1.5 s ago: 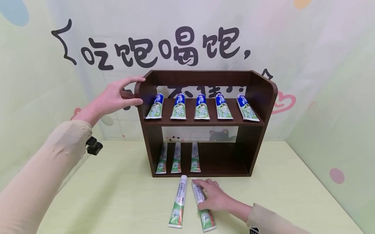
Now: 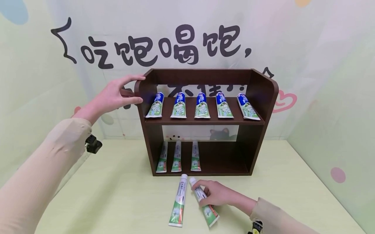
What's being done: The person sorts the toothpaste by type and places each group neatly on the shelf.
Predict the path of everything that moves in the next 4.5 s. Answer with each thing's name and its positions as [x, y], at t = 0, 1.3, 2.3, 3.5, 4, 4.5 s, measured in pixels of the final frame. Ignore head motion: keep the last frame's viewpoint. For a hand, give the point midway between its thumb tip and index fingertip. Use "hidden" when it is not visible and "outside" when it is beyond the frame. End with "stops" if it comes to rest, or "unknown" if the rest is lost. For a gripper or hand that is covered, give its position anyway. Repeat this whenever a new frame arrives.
white and green toothpaste tube: [204, 203] [210, 170] [211, 157] stops
right hand: [190, 197] [203, 161] [205, 149] stops

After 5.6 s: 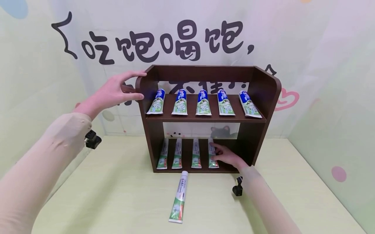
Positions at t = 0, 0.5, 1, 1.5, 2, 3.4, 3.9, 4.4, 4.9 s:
right hand: [204, 150] [205, 150] [205, 150] [206, 150] [205, 147] [180, 175] [175, 179] [172, 183] [171, 188]

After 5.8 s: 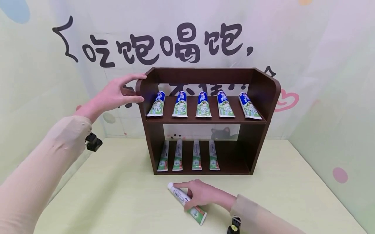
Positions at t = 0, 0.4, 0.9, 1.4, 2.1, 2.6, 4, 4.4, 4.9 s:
white and green toothpaste tube: [187, 203] [189, 198] [196, 181] [206, 165] [223, 150] [229, 149] [231, 156] stops
right hand: [173, 196] [177, 189] [187, 174] [199, 159] [216, 147] [223, 146] [224, 154] stops

